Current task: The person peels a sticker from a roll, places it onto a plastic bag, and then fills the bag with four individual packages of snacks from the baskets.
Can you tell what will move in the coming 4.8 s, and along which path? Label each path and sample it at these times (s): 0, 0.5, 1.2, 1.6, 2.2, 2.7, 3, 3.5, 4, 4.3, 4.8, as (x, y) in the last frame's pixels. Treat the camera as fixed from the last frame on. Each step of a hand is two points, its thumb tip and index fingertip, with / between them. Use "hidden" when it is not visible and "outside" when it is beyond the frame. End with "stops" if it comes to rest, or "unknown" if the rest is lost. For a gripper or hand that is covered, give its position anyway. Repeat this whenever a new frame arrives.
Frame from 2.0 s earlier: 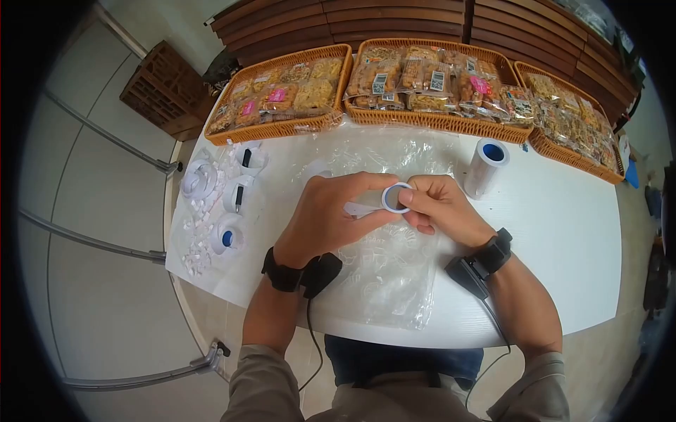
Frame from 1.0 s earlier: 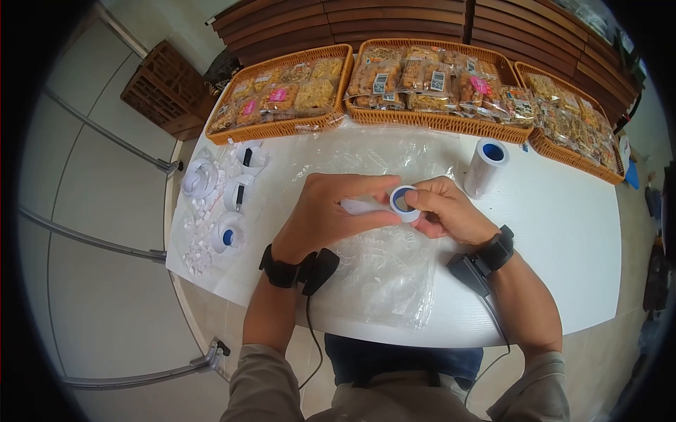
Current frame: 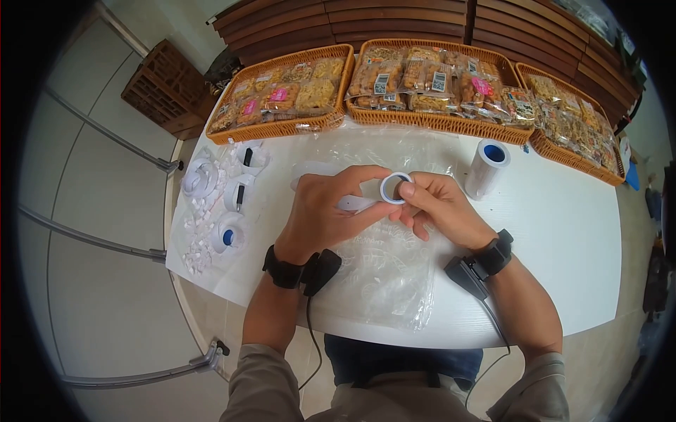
small white sticker roll with blue core: (396, 189) (398, 196) (397, 193) (400, 198) (396, 194) (403, 201) (398, 196) (403, 195) (403, 205) (399, 196) (403, 205)
left hand: (389, 210)/(385, 175) (388, 218)/(389, 180) (394, 213)/(394, 180) (394, 220)/(396, 183) (393, 215)/(384, 183) (392, 223)/(397, 188) (393, 221)/(389, 187) (392, 220)/(394, 184) (390, 225)/(395, 190) (387, 215)/(389, 184) (393, 228)/(397, 191)
right hand: (402, 183)/(395, 208) (400, 187)/(406, 219) (399, 190)/(400, 218) (402, 193)/(410, 222) (396, 194)/(399, 218) (402, 197)/(406, 220) (399, 194)/(400, 220) (401, 188)/(406, 218) (402, 196)/(406, 226) (396, 196)/(395, 221) (399, 201)/(405, 226)

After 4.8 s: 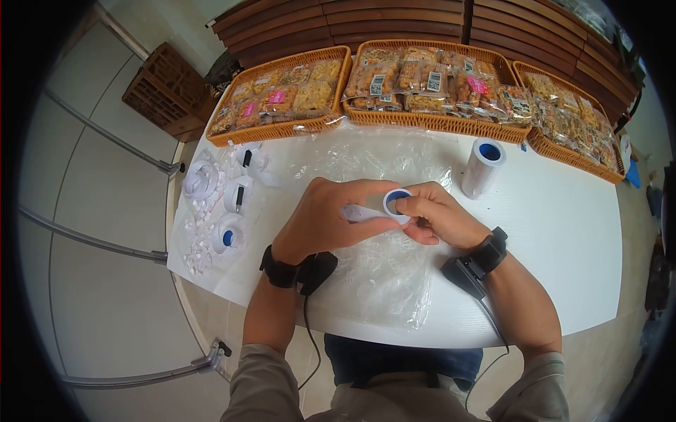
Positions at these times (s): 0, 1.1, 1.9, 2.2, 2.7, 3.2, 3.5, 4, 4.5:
small white sticker roll with blue core: (398, 205) (397, 196) (392, 192) (393, 191) (398, 198) (398, 204) (393, 193) (397, 201) (392, 196)
left hand: (388, 227)/(392, 191) (382, 215)/(385, 181) (382, 213)/(385, 178) (383, 210)/(382, 177) (383, 214)/(382, 188) (379, 218)/(391, 184) (379, 211)/(383, 177) (384, 222)/(392, 183) (382, 215)/(385, 182)

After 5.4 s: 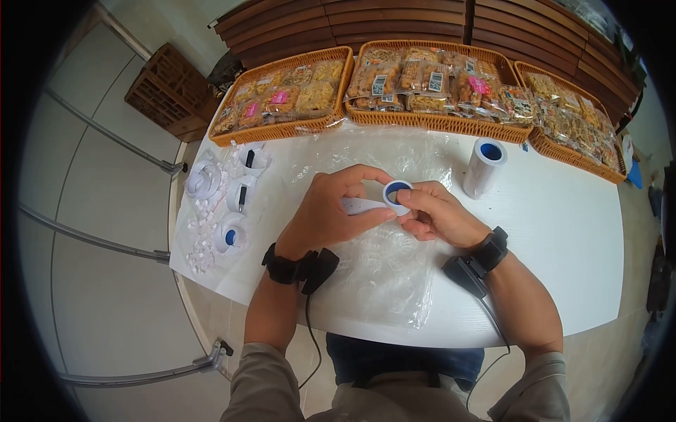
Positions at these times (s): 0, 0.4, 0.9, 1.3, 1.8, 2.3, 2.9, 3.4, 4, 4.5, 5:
left hand: (383, 214)/(388, 182) (384, 217)/(391, 183) (384, 220)/(389, 188) (383, 218)/(386, 184) (386, 217)/(388, 185) (386, 220)/(394, 182) (384, 215)/(385, 179) (387, 224)/(397, 187) (386, 233)/(390, 197) (386, 224)/(390, 182) (385, 221)/(390, 183)
right hand: (397, 189)/(407, 219) (397, 194)/(407, 222) (399, 198)/(414, 225) (399, 189)/(412, 222) (396, 192)/(403, 225) (399, 194)/(409, 224) (395, 193)/(402, 227) (399, 203)/(410, 232) (400, 204)/(421, 231) (396, 197)/(410, 227) (399, 198)/(412, 228)

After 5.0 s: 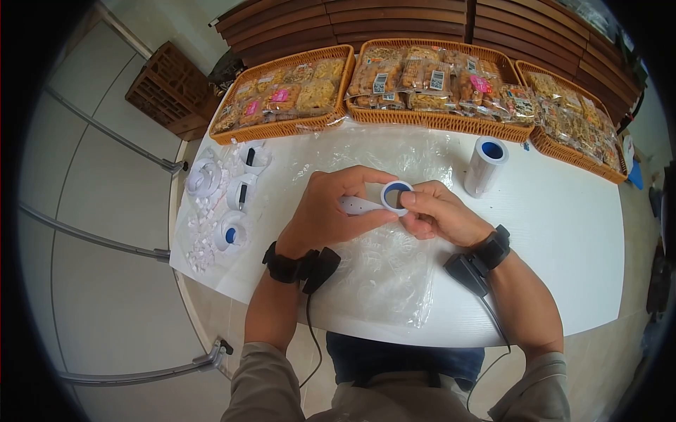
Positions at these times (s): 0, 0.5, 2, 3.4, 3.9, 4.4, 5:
left hand: (386, 219)/(391, 182) (385, 218)/(395, 174) (382, 210)/(375, 195) (386, 215)/(391, 178) (387, 221)/(396, 184) (390, 225)/(397, 185) (384, 220)/(384, 180)
right hand: (400, 196)/(413, 227) (401, 193)/(409, 221) (405, 187)/(425, 216) (400, 190)/(405, 218) (403, 192)/(416, 219) (402, 192)/(397, 214) (402, 192)/(405, 217)

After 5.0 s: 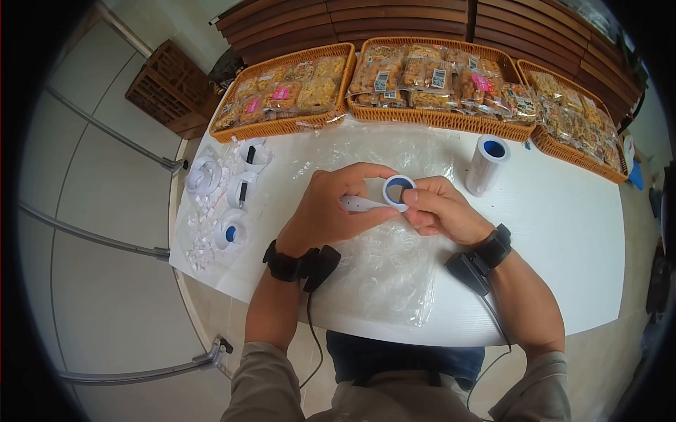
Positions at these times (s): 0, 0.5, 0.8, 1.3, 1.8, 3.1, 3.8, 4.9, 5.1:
left hand: (386, 218)/(385, 179) (385, 210)/(378, 176) (388, 212)/(376, 178) (386, 217)/(391, 175) (388, 213)/(386, 177) (381, 213)/(383, 179) (377, 200)/(376, 198) (381, 207)/(371, 203) (380, 206)/(369, 202)
right hand: (404, 190)/(407, 216) (411, 181)/(407, 206) (407, 187)/(407, 203) (402, 192)/(408, 213) (400, 190)/(403, 217) (400, 188)/(400, 215) (410, 182)/(418, 214) (409, 191)/(421, 220) (410, 189)/(413, 218)

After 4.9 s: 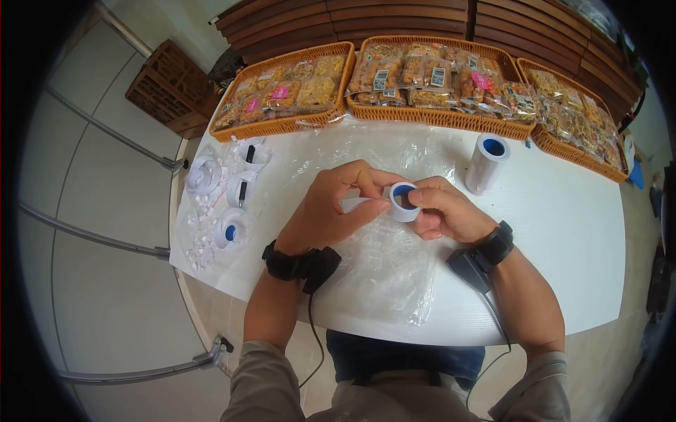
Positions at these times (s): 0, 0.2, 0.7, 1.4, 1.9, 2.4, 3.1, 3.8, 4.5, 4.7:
small white sticker roll with blue core: (405, 202) (403, 200) (401, 179) (405, 177) (410, 174) (405, 184) (404, 200) (396, 186) (401, 189) (402, 188)
left hand: (381, 206)/(370, 201) (379, 205)/(369, 201) (377, 192)/(366, 189) (375, 189)/(367, 190) (374, 192)/(366, 193) (377, 188)/(365, 187) (386, 207)/(371, 200) (388, 206)/(375, 198) stops
right hand: (409, 189)/(420, 219) (410, 187)/(412, 217) (405, 176)/(400, 206) (410, 173)/(406, 204) (415, 170)/(409, 201) (409, 181)/(408, 213) (409, 197)/(415, 223) (403, 182)/(397, 212) (408, 177)/(419, 215) (406, 178)/(420, 214)

